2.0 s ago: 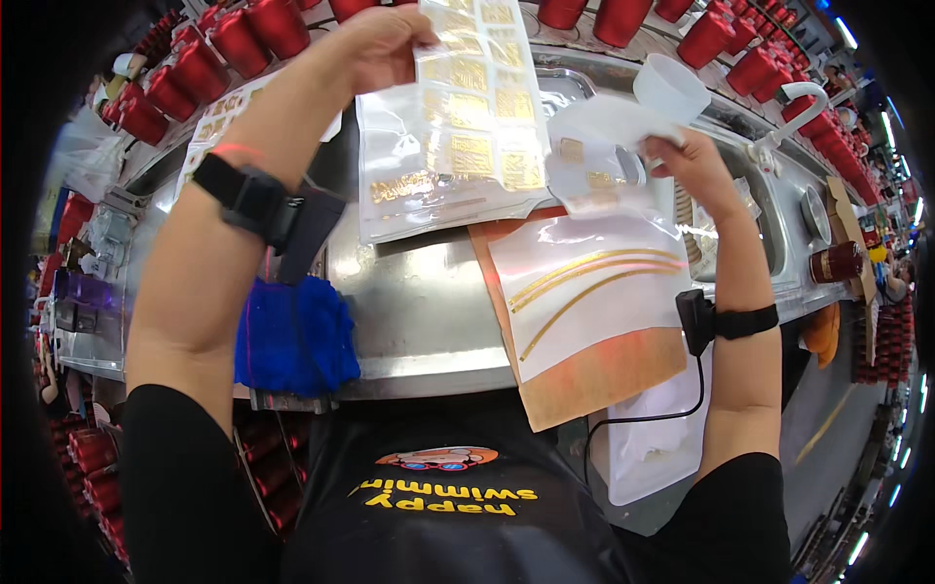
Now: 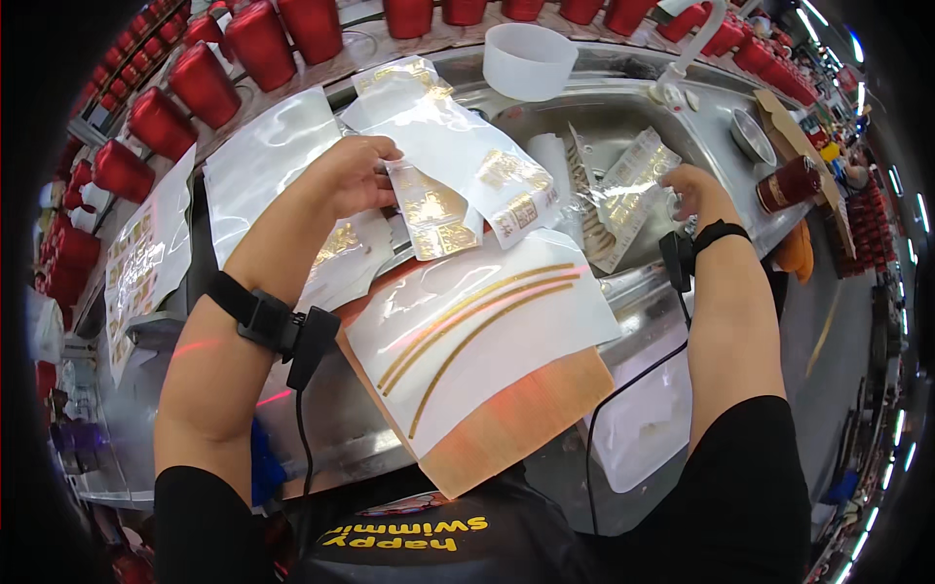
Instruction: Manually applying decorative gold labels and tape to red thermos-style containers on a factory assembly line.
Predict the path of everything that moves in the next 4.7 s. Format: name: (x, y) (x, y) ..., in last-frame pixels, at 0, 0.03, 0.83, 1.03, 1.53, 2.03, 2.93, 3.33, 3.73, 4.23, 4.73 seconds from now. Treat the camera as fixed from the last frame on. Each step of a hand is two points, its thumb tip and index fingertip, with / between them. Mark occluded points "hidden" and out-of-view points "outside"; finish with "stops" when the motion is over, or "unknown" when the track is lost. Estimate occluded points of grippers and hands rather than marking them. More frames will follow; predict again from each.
sheet of gold rectangular labels: (435, 212) (439, 211) (457, 218) stops
long sheet of square gold decals: (631, 193) (633, 194) (630, 204) (639, 193) (652, 140) (521, 89) (418, 114) (441, 131) (455, 147) stops
left hand: (400, 147)/(403, 155) (405, 145)/(409, 153) (408, 179)/(415, 123) (464, 159)/(439, 130) (457, 150)/(440, 161) (468, 64)/(474, 31) (361, 42)/(406, 35) (383, 52)/(427, 28) (383, 41)/(424, 22) (403, 48)/(440, 28) (459, 90)/(481, 76)
right hand: (658, 181)/(667, 182) (661, 184)/(671, 185) (647, 182)/(651, 179) (651, 167)/(649, 169) (680, 85)/(669, 94) outside (634, 185)/(606, 157) (603, 203)/(622, 196) (598, 193)/(609, 195) (622, 175)/(624, 179) (606, 191)/(616, 174)

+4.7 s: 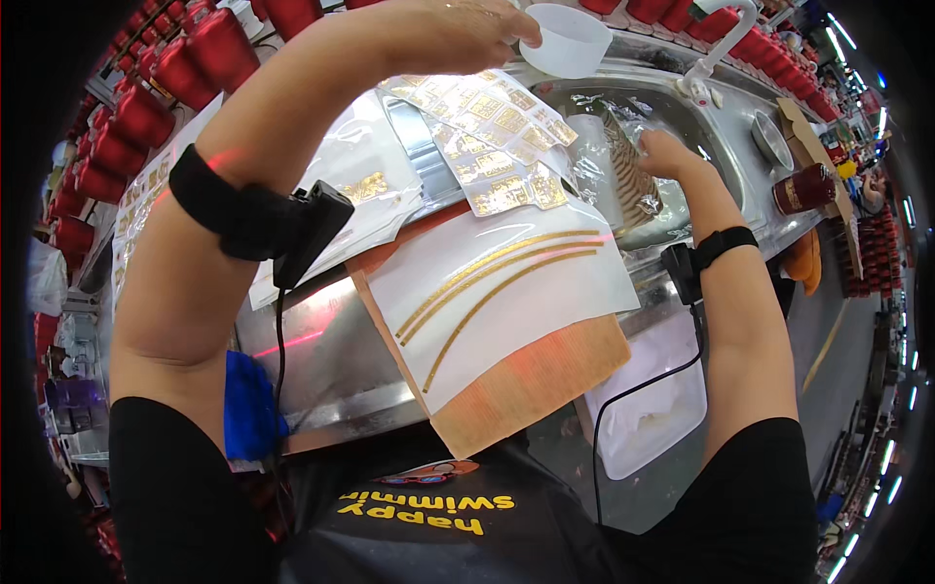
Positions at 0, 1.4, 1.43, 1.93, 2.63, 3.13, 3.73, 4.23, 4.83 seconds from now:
sheet with many curved gold stripes: (630, 178) (606, 177) (606, 177) (614, 155) (533, 69) (346, 124) (537, 179) (530, 259) (470, 231)
sheet with three curved gold stripes: (500, 285) (500, 285) (500, 285) (500, 285) (500, 285) (508, 285) (785, 258) (852, 280) (537, 257)
left hand: (509, 52)/(528, 44) (464, 55)/(483, 49) (463, 55)/(482, 50) (499, 74)/(528, 57) outside outside (495, 15)/(508, 26) (491, 152)/(489, 149) (462, 224)/(448, 190)
right hand: (632, 174)/(642, 160) (590, 174)/(595, 129) (590, 176)/(592, 129) (637, 119)/(613, 102) outside (602, 208)/(609, 207) (860, 196)/(856, 192) (877, 172)/(869, 165) (602, 162)/(590, 146)

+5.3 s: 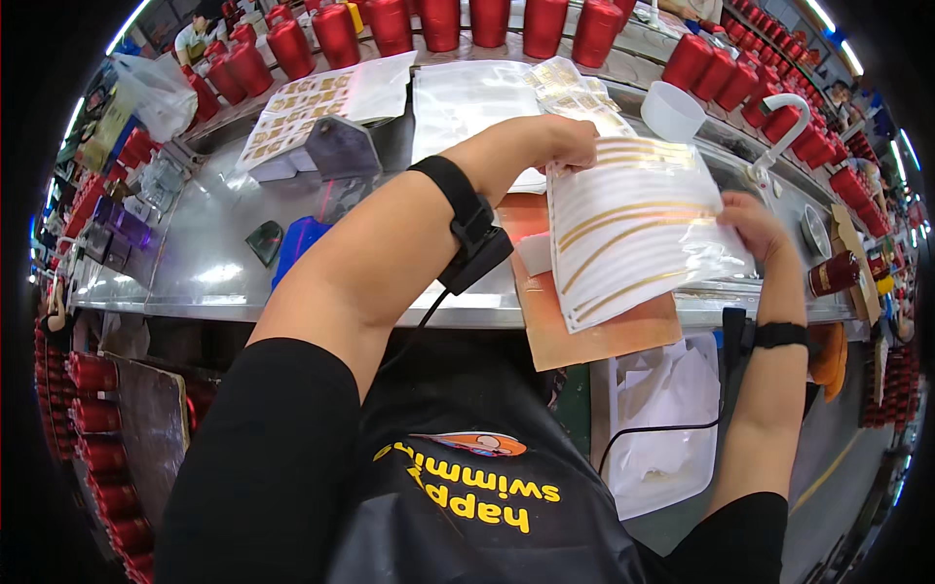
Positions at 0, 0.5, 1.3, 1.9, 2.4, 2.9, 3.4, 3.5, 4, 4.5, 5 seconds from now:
sheet with many curved gold stripes: (631, 197) (567, 215) stops
sheet with three curved gold stripes: (643, 234) (569, 247) stops
green squeegee: (264, 242) (264, 242) (264, 242) (267, 234) (234, 183) hidden hidden hidden (348, 128) hidden hidden
small white cloth: hidden hidden (302, 226) (246, 235) (221, 181) hidden hidden hidden hidden hidden hidden
red bottle: hidden hidden hidden hidden (398, 13) (398, 13) (408, 24) (416, 10) (317, 206) (352, 209) (358, 217)
left hand: (570, 170)/(588, 146) (377, 132)/(392, 106) (332, 256)/(324, 230) (281, 247)/(269, 225) (235, 203)/(243, 187) (305, 205)/(313, 184) (328, 232)/(336, 212) (319, 223)/(326, 204) (257, 152)/(320, 130) (328, 162)/(342, 155) (333, 193)/(330, 162)
right hand: (714, 222)/(702, 212) (544, 185)/(537, 145) (497, 149)/(507, 141) (405, 99)/(411, 94) (245, 195)/(222, 173) outside outside outside (336, 90)/(336, 97) (412, 96)/(391, 93) (389, 91)/(370, 103)

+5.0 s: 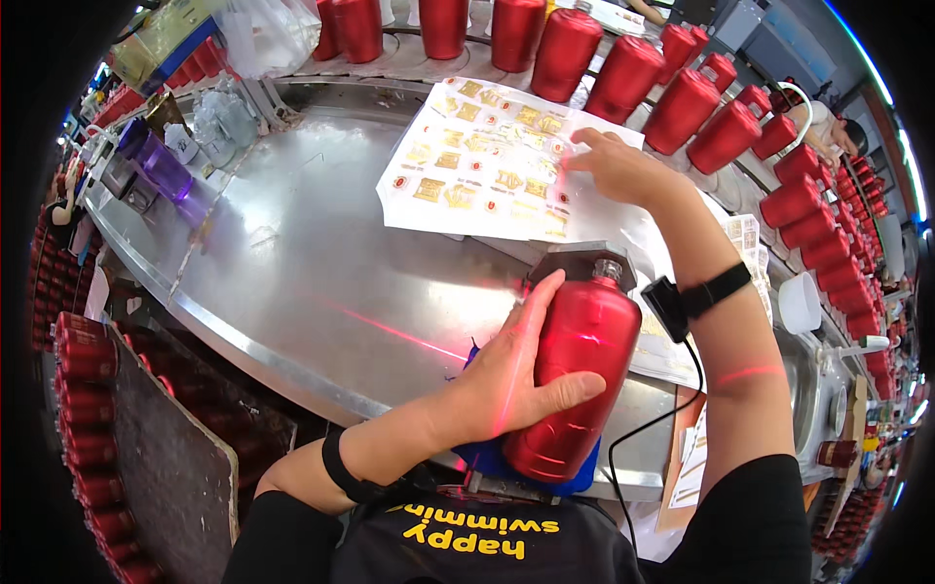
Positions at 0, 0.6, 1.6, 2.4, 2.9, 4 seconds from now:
gold Chinese character decal: hidden (563, 148) (660, 179) (604, 362) (592, 363) (588, 356)
left hand: (601, 387)/(552, 278) (603, 393)/(556, 280) (571, 435)/(531, 298) (596, 410)/(549, 289) (577, 391)/(539, 285) (584, 395)/(539, 279)
right hand: (604, 172)/(569, 169) (620, 174)/(594, 165) (685, 171)/(693, 167) (631, 318)/(646, 314) (622, 310)/(634, 308) (601, 402)/(624, 312)

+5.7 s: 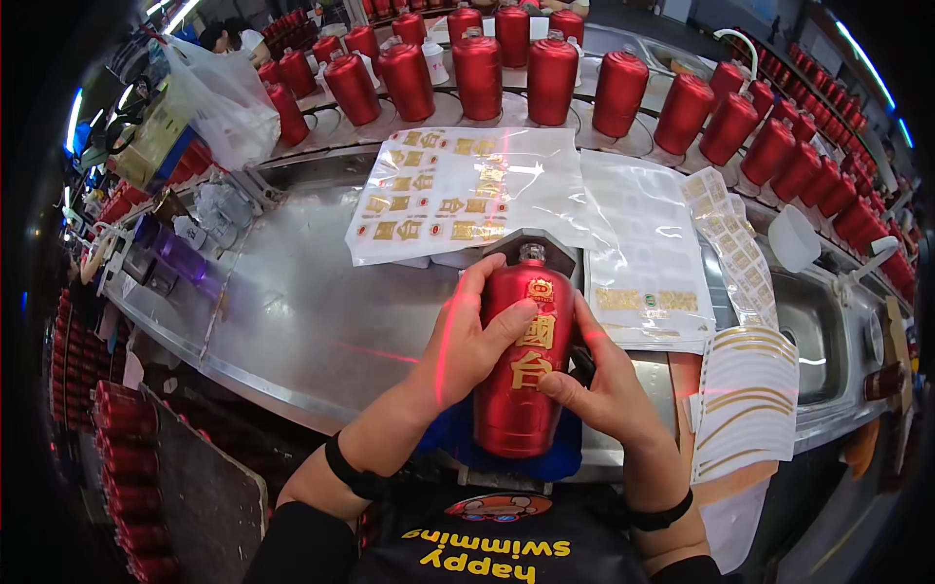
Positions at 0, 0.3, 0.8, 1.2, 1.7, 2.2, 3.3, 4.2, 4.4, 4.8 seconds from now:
green squeegee: hidden (581, 365) (583, 364) (584, 361) (579, 360) (581, 364) (607, 305) (594, 302) (592, 303) (610, 293)
left hand: (529, 305)/(500, 262) (534, 294)/(513, 265) (518, 304)/(499, 259) (525, 343)/(489, 259) (542, 356)/(514, 266) (533, 274)/(516, 259) (533, 281)/(527, 245) (535, 289)/(527, 241) (533, 284)/(528, 240) (516, 269)/(516, 235)

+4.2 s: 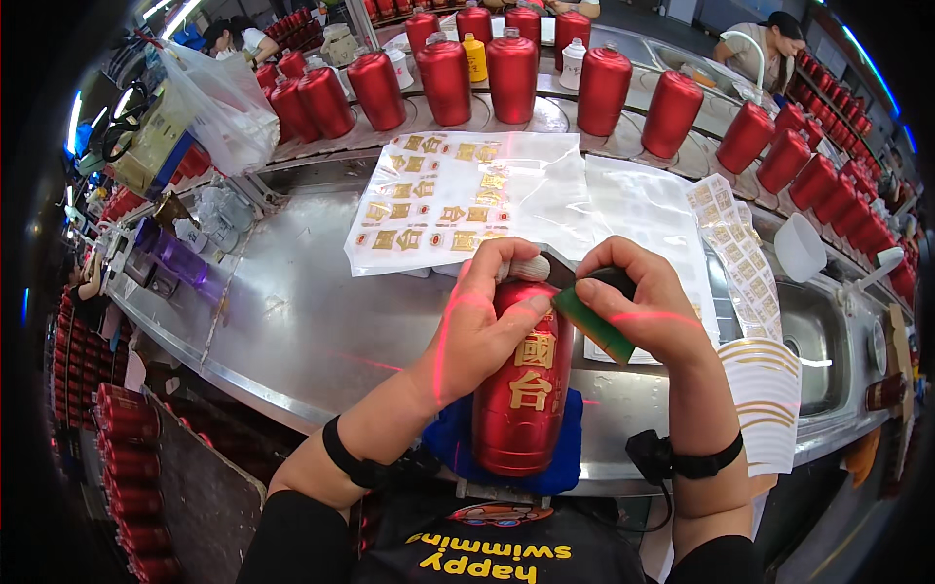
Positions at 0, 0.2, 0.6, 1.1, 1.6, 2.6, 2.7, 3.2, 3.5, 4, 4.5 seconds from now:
green squeegee: (596, 317) (594, 318) (613, 307) (576, 260) (617, 355) (669, 409) (669, 409) (669, 409) (669, 409) (669, 409) hidden
small white cloth: (527, 269) (528, 268) (514, 261) (495, 280) (461, 306) hidden hidden hidden hidden hidden hidden
red bottle: (520, 377) (520, 377) (521, 375) (524, 375) (549, 383) stops
left hand: (536, 303)/(528, 253) (534, 298)/(529, 252) (517, 284)/(517, 247) (484, 307)/(486, 263) (438, 320)/(456, 281) (856, 393)/(836, 331) (874, 396)/(847, 327) (878, 390)/(855, 343) (856, 306)/(869, 371) (835, 318)/(850, 368) (875, 423)/(870, 326)
right hand: (583, 288)/(584, 282) (582, 289)/(584, 283) (607, 302)/(608, 281) (567, 271)/(570, 248) (605, 353)/(612, 338) (823, 306)/(805, 294) (838, 325)/(819, 321) (873, 341)/(861, 331) (877, 344)/(873, 345) (864, 334)/(852, 351) (880, 322)/(872, 343)

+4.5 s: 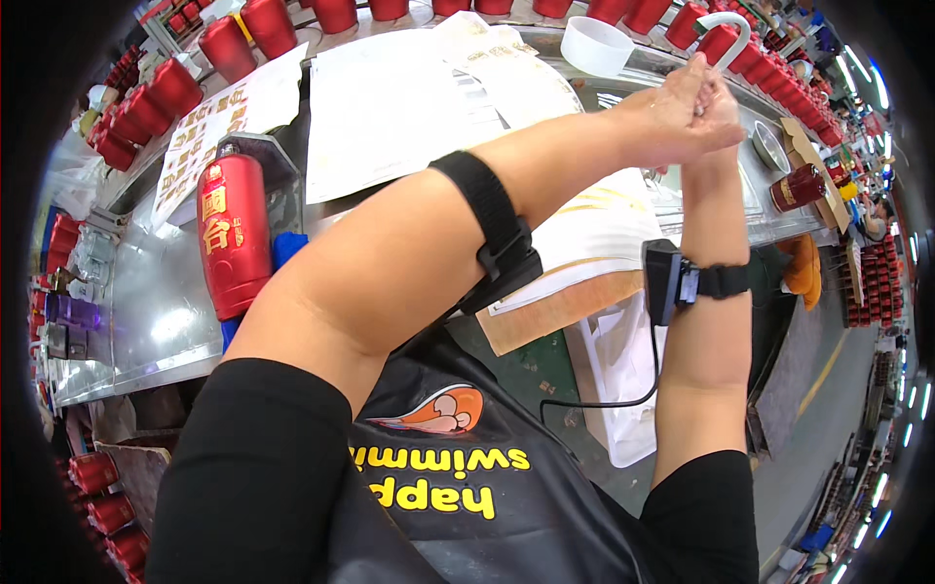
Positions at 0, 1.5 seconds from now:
left hand: (745, 154)/(684, 63) (445, 11)/(478, 35)
right hand: (712, 67)/(705, 86) (508, 2)/(483, 17)

